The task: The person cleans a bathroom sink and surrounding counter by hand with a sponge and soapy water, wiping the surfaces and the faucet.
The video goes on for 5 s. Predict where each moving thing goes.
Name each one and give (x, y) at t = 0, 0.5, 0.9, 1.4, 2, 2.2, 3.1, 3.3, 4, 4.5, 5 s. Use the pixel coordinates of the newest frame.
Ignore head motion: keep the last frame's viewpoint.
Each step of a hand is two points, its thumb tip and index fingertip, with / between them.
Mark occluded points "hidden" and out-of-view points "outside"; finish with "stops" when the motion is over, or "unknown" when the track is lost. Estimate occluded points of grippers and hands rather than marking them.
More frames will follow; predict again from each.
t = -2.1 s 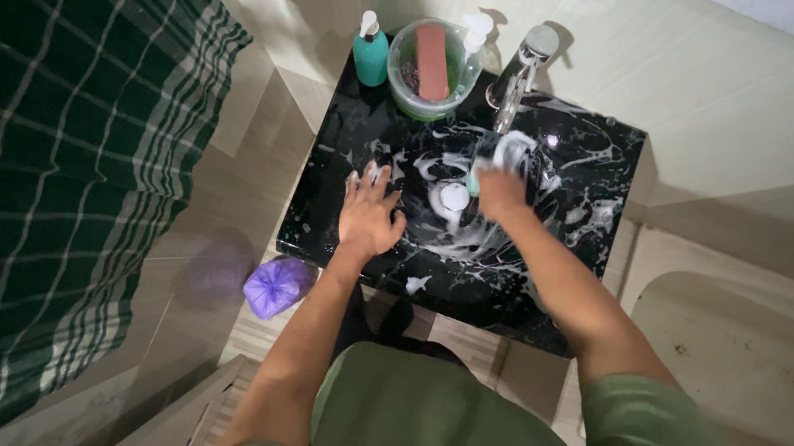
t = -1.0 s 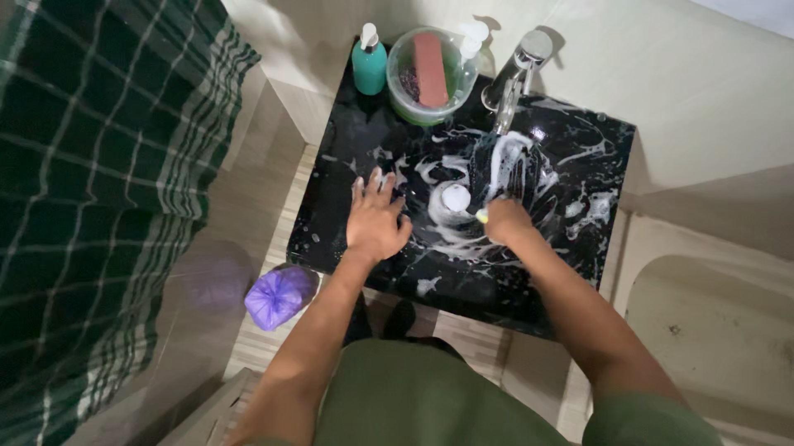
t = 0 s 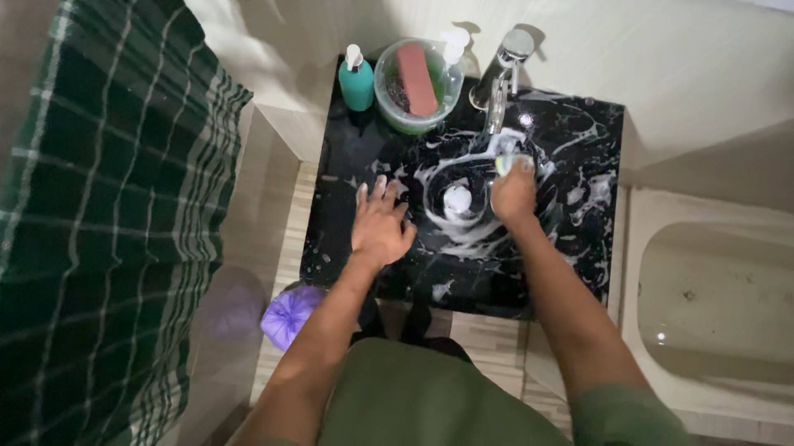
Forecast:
yellow and green sponge: (511, 165) (432, 161) (480, 148) (454, 155) (454, 149) (411, 156) (412, 154) (396, 173) (401, 195) (395, 197) (505, 261)
left hand: (410, 226)/(402, 205) (400, 220)/(395, 193) (445, 202)/(455, 175) (472, 202)/(465, 162) (479, 199)/(464, 156) (449, 202)/(420, 160) (450, 198)/(420, 158) (452, 209)/(410, 182) (424, 220)/(414, 205) (416, 221)/(412, 207) (512, 274)/(510, 249)
right hand: (501, 175)/(512, 158) (434, 170)/(440, 148) (493, 191)/(495, 166) (531, 194)/(533, 162) (532, 192)/(537, 157) (530, 194)/(536, 156) (527, 198)/(535, 153) (527, 200)/(535, 154) (528, 200)/(535, 156) (529, 204)/(536, 161) (526, 226)/(530, 202)

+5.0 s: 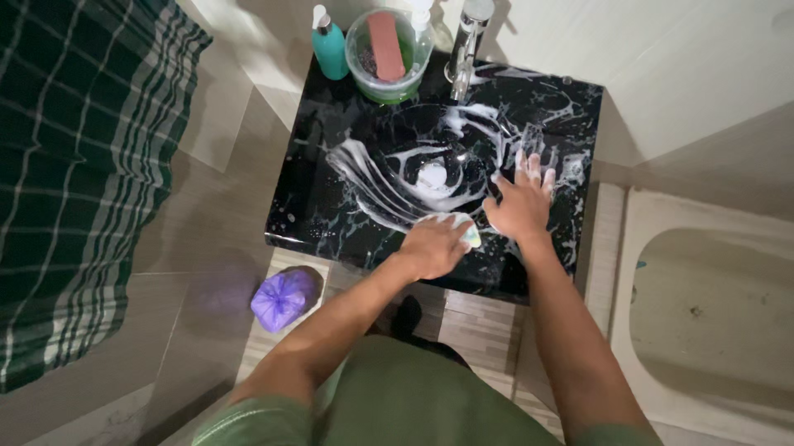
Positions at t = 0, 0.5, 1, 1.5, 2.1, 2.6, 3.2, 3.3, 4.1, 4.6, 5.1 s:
yellow and green sponge: (462, 230) (374, 190) (358, 140) (382, 183) (396, 214) (394, 180) (408, 127) (402, 140) (406, 142) (381, 151) (392, 208)
left hand: (467, 243)/(469, 220) (395, 211)/(389, 204) (363, 166)/(365, 142) (387, 205)/(393, 180) (392, 224)/(401, 219) (401, 193)/(405, 179) (401, 156)/(413, 139) (400, 174)/(413, 154) (404, 168)/(417, 154) (385, 170)/(389, 160) (392, 215)/(386, 215)
right hand: (489, 200)/(496, 177) (491, 201)/(497, 183) (490, 203)/(497, 185) (469, 217)/(479, 204) (471, 214)/(480, 201) stops

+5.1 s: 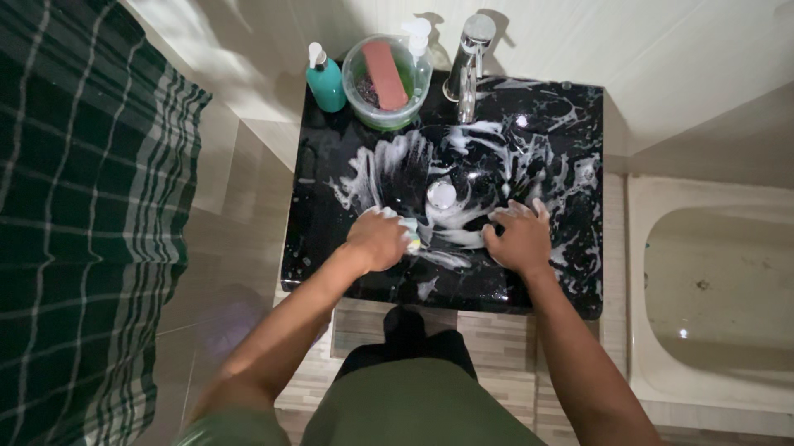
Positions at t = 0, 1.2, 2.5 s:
yellow and green sponge: (404, 233) (403, 151) (454, 231)
left hand: (406, 241)/(398, 240) (406, 190)/(408, 159) (447, 231)/(450, 224)
right hand: (486, 227)/(492, 217) (487, 229)/(493, 219) (482, 218)/(469, 210)

